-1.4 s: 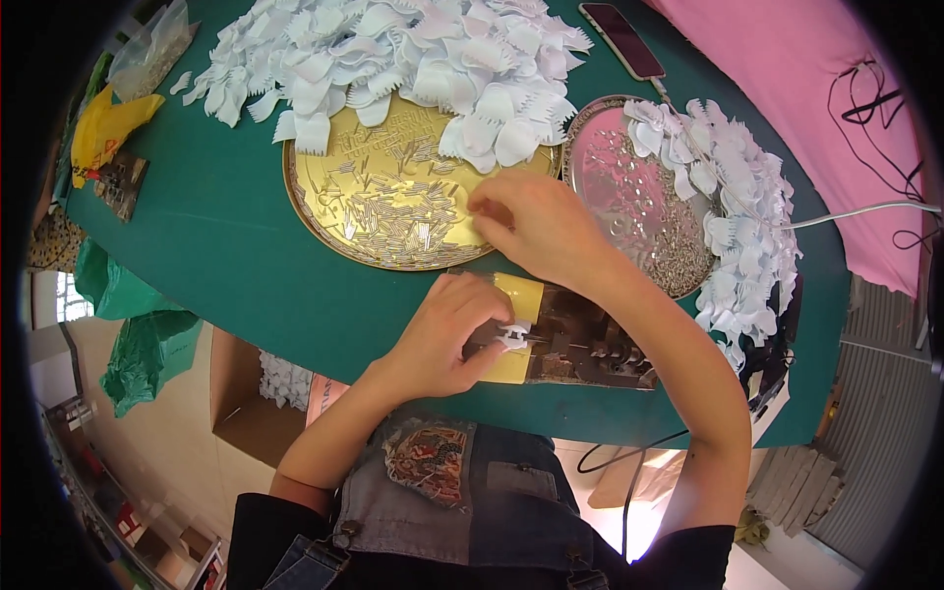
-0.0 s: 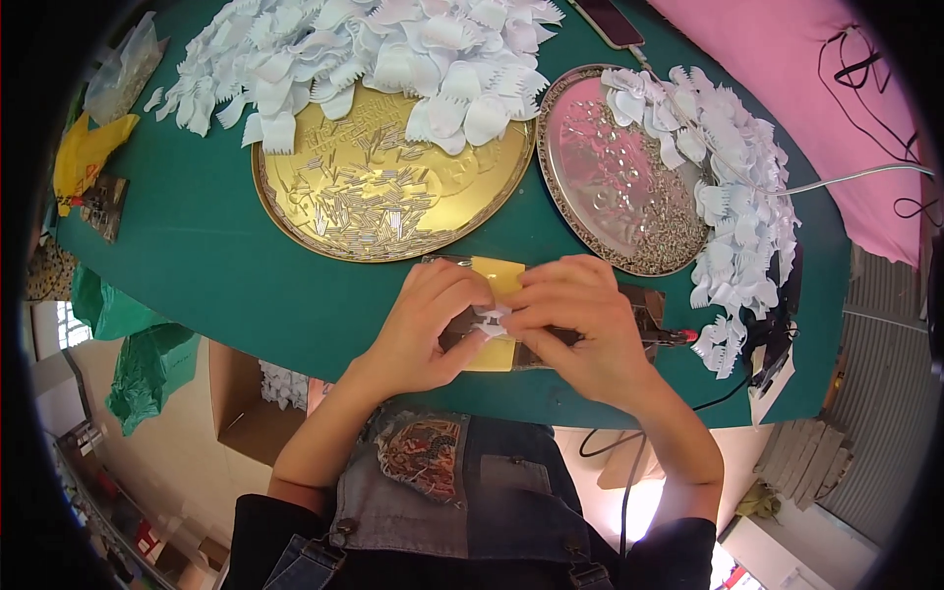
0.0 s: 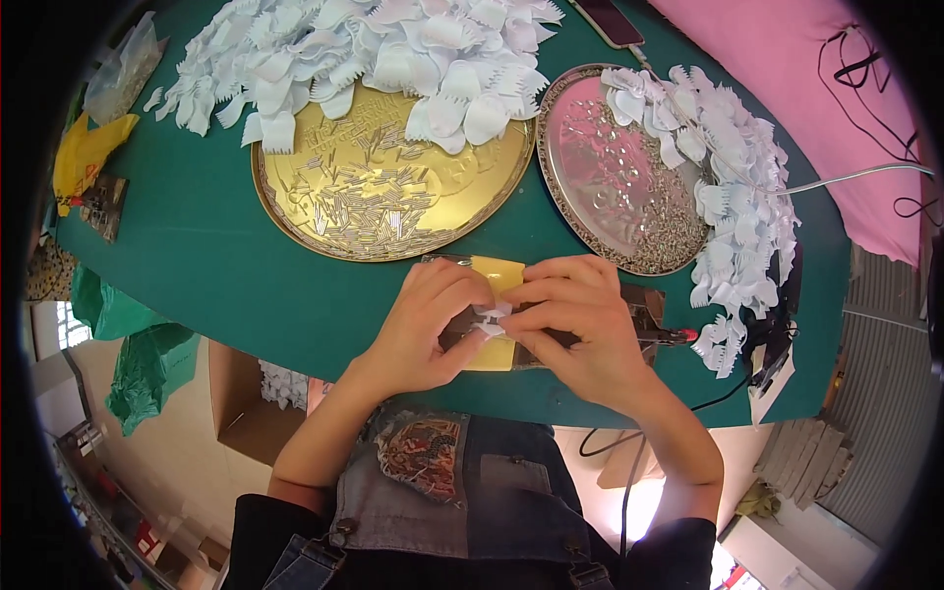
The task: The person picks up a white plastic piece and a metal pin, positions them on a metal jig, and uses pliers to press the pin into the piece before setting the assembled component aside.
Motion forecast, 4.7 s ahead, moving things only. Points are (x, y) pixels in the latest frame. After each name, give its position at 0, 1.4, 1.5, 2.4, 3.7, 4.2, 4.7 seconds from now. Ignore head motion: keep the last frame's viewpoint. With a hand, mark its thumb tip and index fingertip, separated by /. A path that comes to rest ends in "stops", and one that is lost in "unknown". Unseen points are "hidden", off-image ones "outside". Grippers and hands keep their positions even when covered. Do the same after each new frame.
right hand: (522, 327)/(519, 317) (648, 173)/(648, 174) (649, 168)/(648, 170) (545, 291)/(531, 275) (510, 323)/(499, 313) (503, 329)/(500, 318) (517, 342)/(498, 324)

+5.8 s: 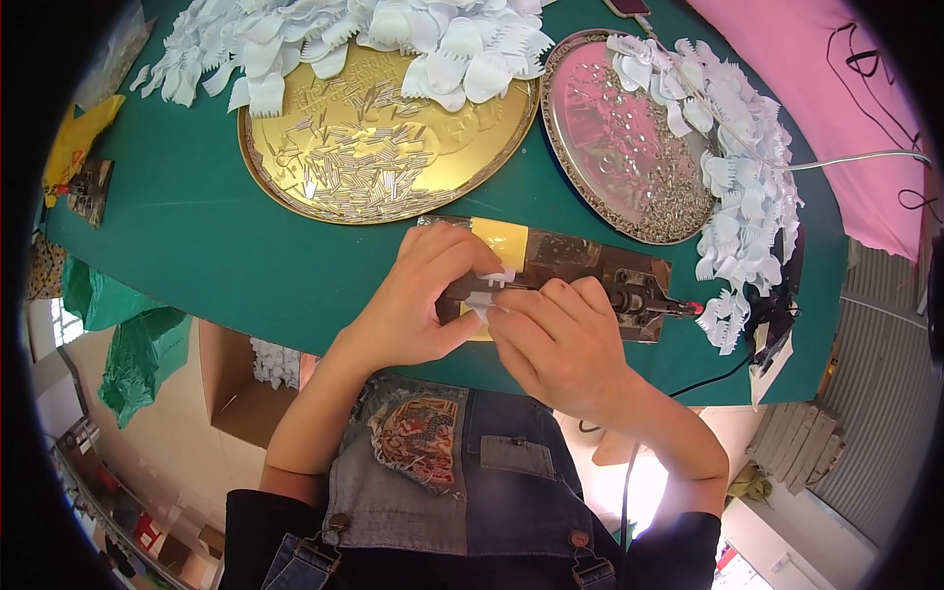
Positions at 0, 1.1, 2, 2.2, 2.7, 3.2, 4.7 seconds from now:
white plastic claw clip: (485, 294) (490, 291) (492, 286) (494, 286) (491, 281) (490, 283) (201, 338)
left hand: (474, 312)/(491, 277) (477, 303)/(487, 277) (475, 300)/(486, 276) (474, 302)/(487, 275) (491, 297)/(488, 273) (498, 293)/(480, 277) (198, 327)/(183, 333)
right hand: (505, 332)/(500, 320) (513, 295)/(508, 286) (511, 305)/(509, 301) (513, 304)/(507, 300) (512, 299)/(504, 294) (673, 281)/(677, 272) (712, 295)/(707, 298)

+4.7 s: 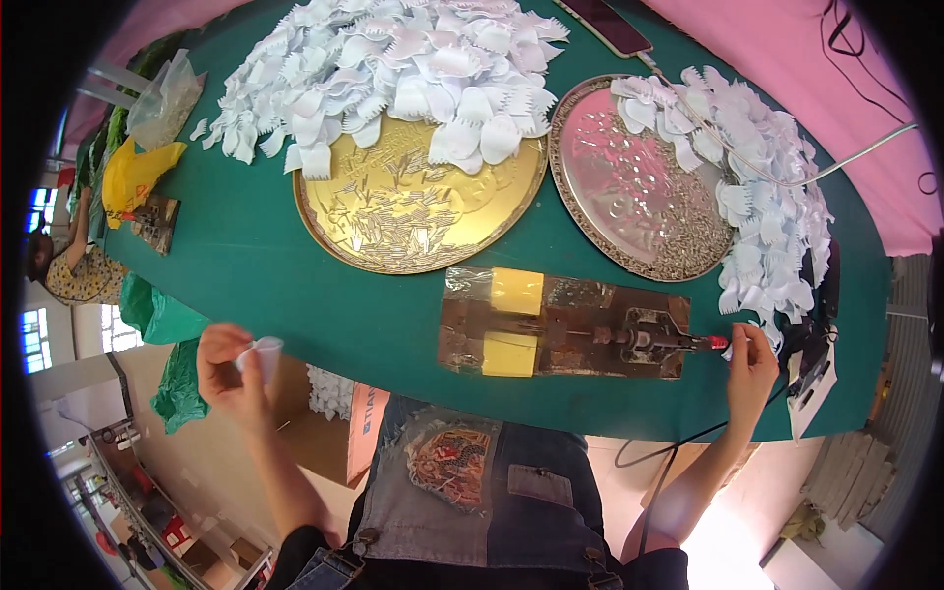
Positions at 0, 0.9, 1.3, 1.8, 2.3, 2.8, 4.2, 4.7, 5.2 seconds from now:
white toothed plastic clip half: hidden (323, 173) (501, 357) (512, 336) (506, 331) (511, 332) stops
white toothed plastic clip half: hidden hidden hidden (752, 301) (563, 292) (506, 312) (519, 320) stops
left hand: (259, 350)/(245, 353) (318, 182)/(320, 160) (478, 357)/(487, 349) (501, 341)/(500, 330) (512, 342)/(490, 304) (517, 341)/(504, 293) (515, 344)/(501, 314) stops
right hand: (739, 327)/(737, 330) (750, 317)/(751, 311) (734, 299)/(737, 276) (740, 300)/(752, 292) (578, 296)/(578, 271) (519, 327)/(515, 312) (519, 284)/(523, 273) (545, 333)/(551, 322) (664, 196)/(671, 190)

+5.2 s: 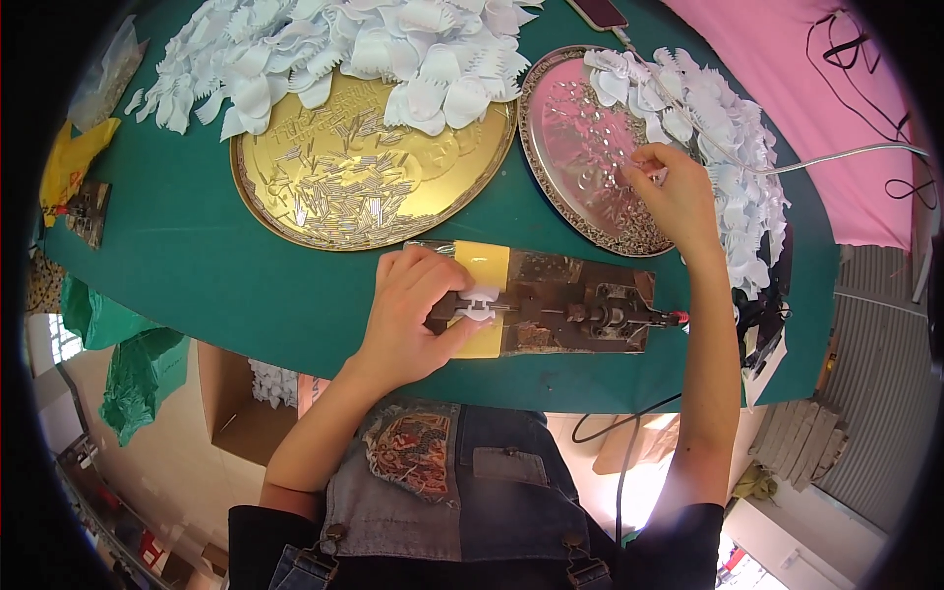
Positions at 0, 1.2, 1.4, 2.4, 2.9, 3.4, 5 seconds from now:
red-handled jig lever: (674, 317) (674, 317) (674, 317) (674, 317) (674, 316) (714, 333) (709, 329)
right hand: (631, 170)/(637, 165) (489, 315)/(479, 298) (497, 324)/(485, 302) (502, 321)/(485, 306) (687, 290)/(681, 310) (724, 304)/(723, 312) (726, 308)/(719, 299)

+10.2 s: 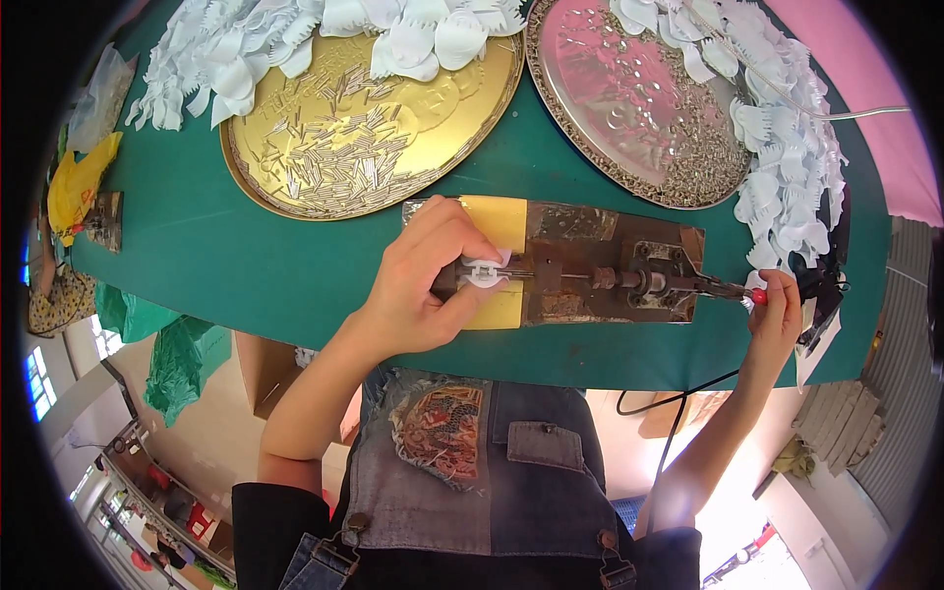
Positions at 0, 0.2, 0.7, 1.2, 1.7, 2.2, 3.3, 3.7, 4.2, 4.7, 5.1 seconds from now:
white toothed plastic clip half: (482, 279) (482, 279) (482, 281) (481, 281) (484, 283) (480, 286) (473, 281) (447, 269) (458, 280) (464, 282) (466, 286)
white toothed plastic clip half: (490, 263) (491, 262) (491, 263) (490, 262) (495, 263) (493, 264) (463, 260) (453, 258) (461, 267) (465, 269) (470, 274)
red-handled jig lever: (749, 294) (726, 284) (715, 287) (728, 286) (717, 290) (727, 286) stops
left hand: (491, 273)/(490, 259) (490, 276)/(488, 256) (493, 280)/(488, 260) (489, 274)/(487, 256) (493, 277)/(488, 259) (491, 284)/(481, 263) (475, 278)/(469, 259) (462, 267)/(441, 249) (467, 275)/(447, 262) (475, 278)/(458, 264) (478, 282)/(463, 269)
right hand: (772, 276)/(762, 273) (770, 272)/(780, 261) (733, 264)/(738, 244) (750, 297)/(751, 285) (722, 288)/(725, 271) (561, 300)/(560, 281) (533, 315)/(541, 292) (602, 313)/(612, 304) unknown

